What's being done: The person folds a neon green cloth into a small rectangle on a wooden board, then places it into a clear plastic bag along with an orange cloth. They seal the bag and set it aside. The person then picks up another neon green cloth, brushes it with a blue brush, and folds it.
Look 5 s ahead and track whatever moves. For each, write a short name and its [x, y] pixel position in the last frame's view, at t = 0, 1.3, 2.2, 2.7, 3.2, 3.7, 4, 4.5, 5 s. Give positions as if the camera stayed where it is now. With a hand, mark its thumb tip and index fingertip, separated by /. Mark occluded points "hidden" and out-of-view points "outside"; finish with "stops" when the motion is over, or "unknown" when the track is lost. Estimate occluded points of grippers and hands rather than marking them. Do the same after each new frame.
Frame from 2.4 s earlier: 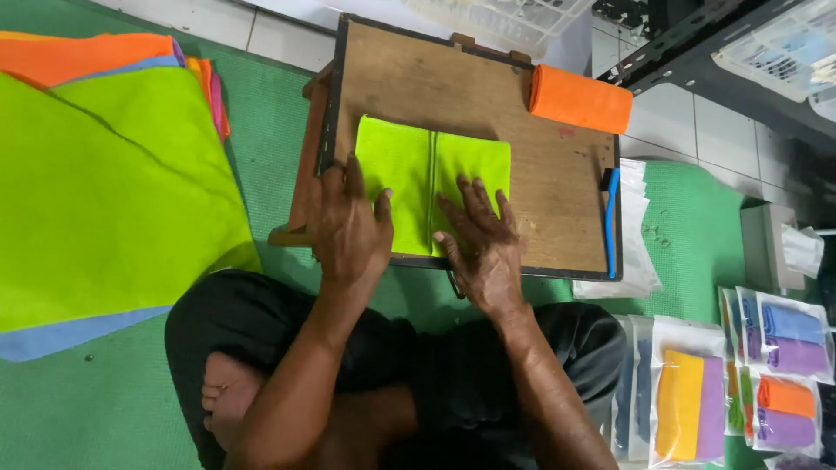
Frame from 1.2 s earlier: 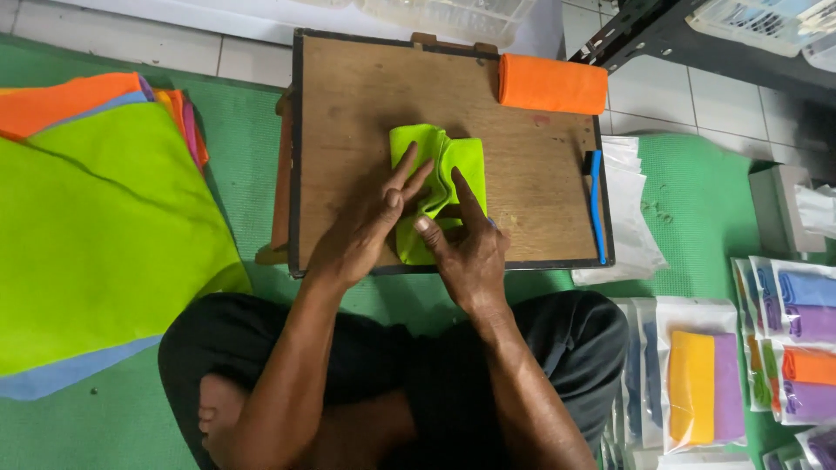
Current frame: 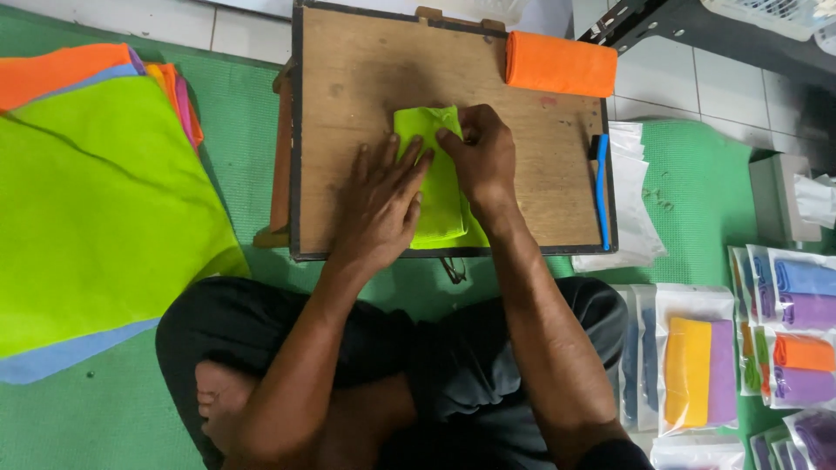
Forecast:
neon green cloth: [438, 176] [450, 177] [421, 168] [412, 170] [410, 175] [414, 173] [417, 173] [447, 172] [431, 170]
left hand: [418, 195]/[433, 152] [459, 196]/[467, 156] [394, 188]/[419, 157] [409, 154]/[381, 109] [402, 149]/[379, 107] [407, 150]/[382, 106] [395, 145]/[391, 118] [449, 253]/[446, 206] [370, 194]/[356, 177]
right hand: [439, 133]/[453, 121] [454, 231]/[494, 220] [429, 226]/[427, 211] [393, 250]/[397, 202] [411, 253]/[421, 206] [394, 255]/[398, 211] [410, 247]/[409, 208] [500, 232]/[531, 199] [447, 218]/[467, 198]

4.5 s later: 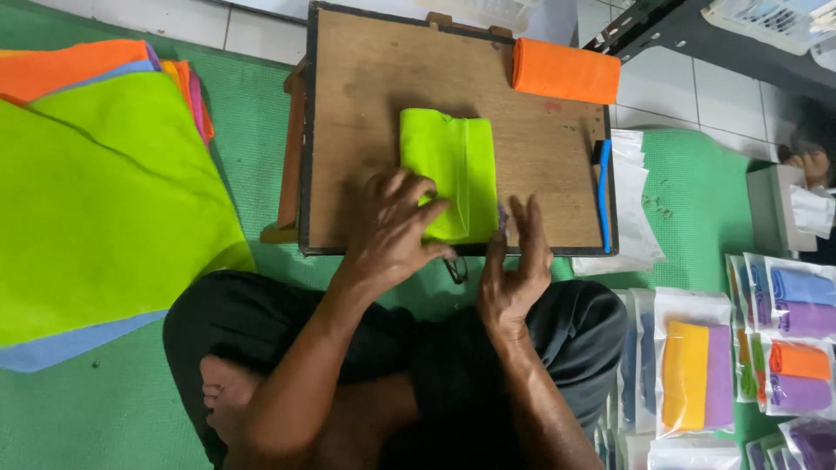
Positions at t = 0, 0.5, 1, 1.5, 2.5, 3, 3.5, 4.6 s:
neon green cloth: [449, 174] [434, 171] [404, 171] [404, 171] [430, 185] [426, 188] [403, 187] [397, 191]
left hand: [449, 254]/[448, 207] [374, 193]/[360, 176] [354, 185]/[316, 163] [344, 184]/[318, 155] [330, 193]/[301, 160] [473, 200]/[477, 164] [439, 187]/[463, 150] [442, 188]/[453, 156]
right hand: [500, 232]/[531, 201] [449, 219]/[468, 199] [393, 168]/[401, 126] [421, 158]/[426, 128] [552, 229]/[549, 225] [538, 220]/[551, 220] [468, 223]/[459, 208] [487, 255]/[490, 206]

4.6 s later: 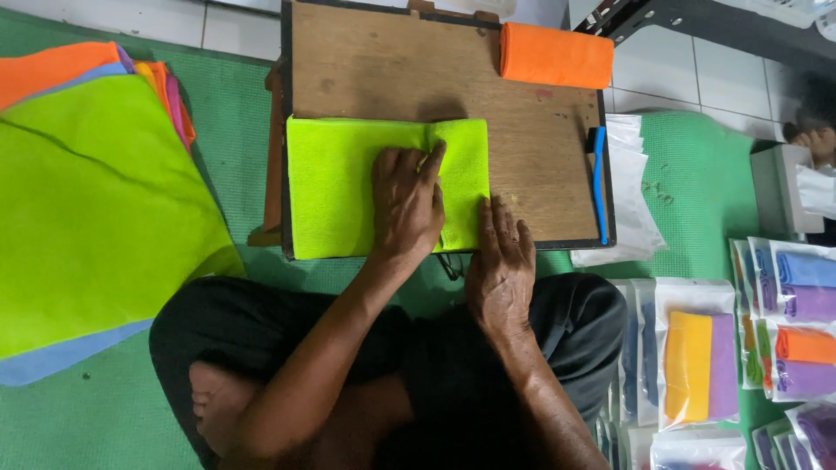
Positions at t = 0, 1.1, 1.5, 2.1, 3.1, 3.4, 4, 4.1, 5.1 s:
left hand: [434, 181]/[443, 148] [446, 186]/[451, 151] [431, 189]/[445, 146] [440, 183]/[444, 143] [419, 188]/[412, 146] [434, 180]/[423, 173] [424, 170]/[423, 163] [433, 164]/[421, 165] [420, 170]/[413, 130]
right hand: [483, 249]/[483, 198] [411, 264]/[453, 183] [410, 265]/[459, 167] [415, 265]/[460, 172] [428, 233]/[438, 193] [444, 219]/[445, 194] [453, 237]/[444, 193] [445, 236]/[435, 195] [397, 246]/[418, 193]

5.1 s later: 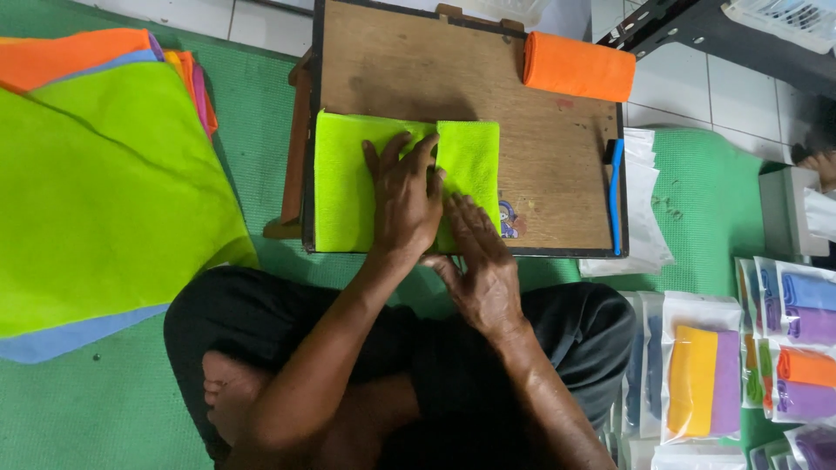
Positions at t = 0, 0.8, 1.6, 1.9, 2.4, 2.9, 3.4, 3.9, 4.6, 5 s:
neon green cloth: [406, 183] [407, 187] [408, 185] [403, 183] [408, 188] [428, 183] [469, 183] [485, 182] [474, 182] [452, 187]
left hand: [442, 175]/[438, 135] [436, 174]/[433, 123] [439, 188]/[451, 149] [427, 187]/[443, 150] [347, 153]/[313, 113] [339, 137]/[325, 137] [431, 131]/[419, 101] [460, 151]/[468, 126] [431, 229]/[410, 178] [407, 240]/[375, 189]
right hand: [419, 251]/[444, 199] [473, 130]/[459, 96] [456, 193]/[463, 145] [444, 212]/[462, 150] [349, 270]/[354, 223] [389, 244]/[383, 228] [476, 237]/[488, 210] [509, 230]/[518, 219] [432, 227]/[435, 218] [412, 244]/[411, 230]

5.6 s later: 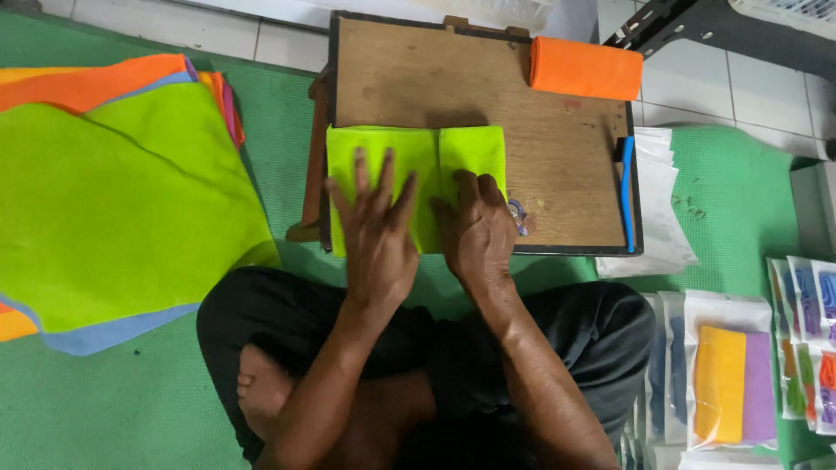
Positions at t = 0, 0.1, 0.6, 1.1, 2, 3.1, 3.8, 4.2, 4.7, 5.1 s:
neon green cloth: [418, 189] [419, 192] [414, 190] [414, 190] [414, 194] [425, 194] [469, 186] [461, 188] stops
left hand: [396, 203]/[403, 156] [410, 215]/[431, 175] [394, 207]/[423, 178] [397, 196]/[425, 160] [436, 213]/[426, 173] [356, 159]/[342, 137] [416, 158]/[409, 119] [441, 184]/[449, 155] [446, 199]/[455, 174] [440, 201]/[456, 167]
right hand: [435, 208]/[456, 178] [446, 208]/[461, 182] [440, 196]/[442, 191] [419, 198]/[418, 184] [443, 198]/[446, 147] [372, 248]/[368, 238] [470, 238]/[479, 228] [480, 240]/[491, 234] [482, 230]/[491, 188] [444, 215]/[469, 172]

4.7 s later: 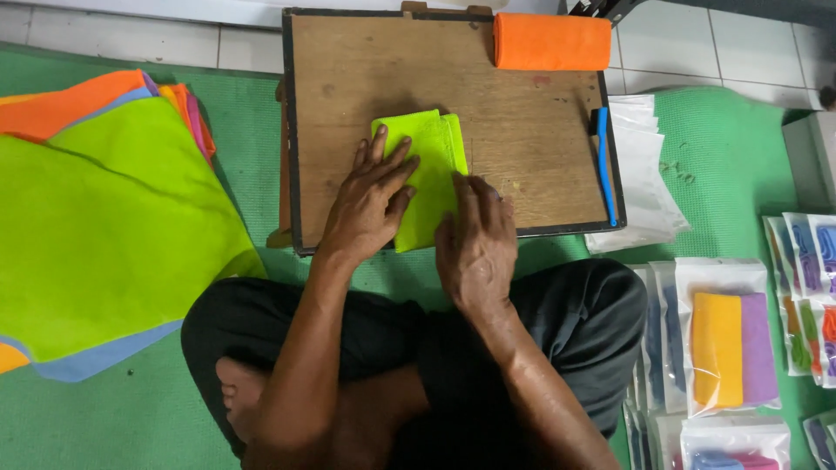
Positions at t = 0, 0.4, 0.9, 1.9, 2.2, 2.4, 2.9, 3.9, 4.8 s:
neon green cloth: [421, 178] [421, 175] [427, 180] [447, 191] [440, 186] [437, 188] [438, 205] [438, 209] [442, 219]
left hand: [413, 187]/[420, 160] [408, 191]/[421, 153] [409, 151]/[405, 104] [406, 183]/[394, 149] [396, 183]/[373, 108] [391, 183]/[391, 131] [390, 181]/[384, 181] [378, 203]/[404, 163] [405, 216]/[401, 166]
right hand: [450, 217]/[453, 172] [412, 205]/[433, 157] [438, 219]/[468, 204] [488, 208]/[484, 183] [485, 202]/[481, 189] [480, 201]/[478, 194] [491, 219]/[470, 188] [492, 221]/[483, 191] [506, 240]/[469, 216]

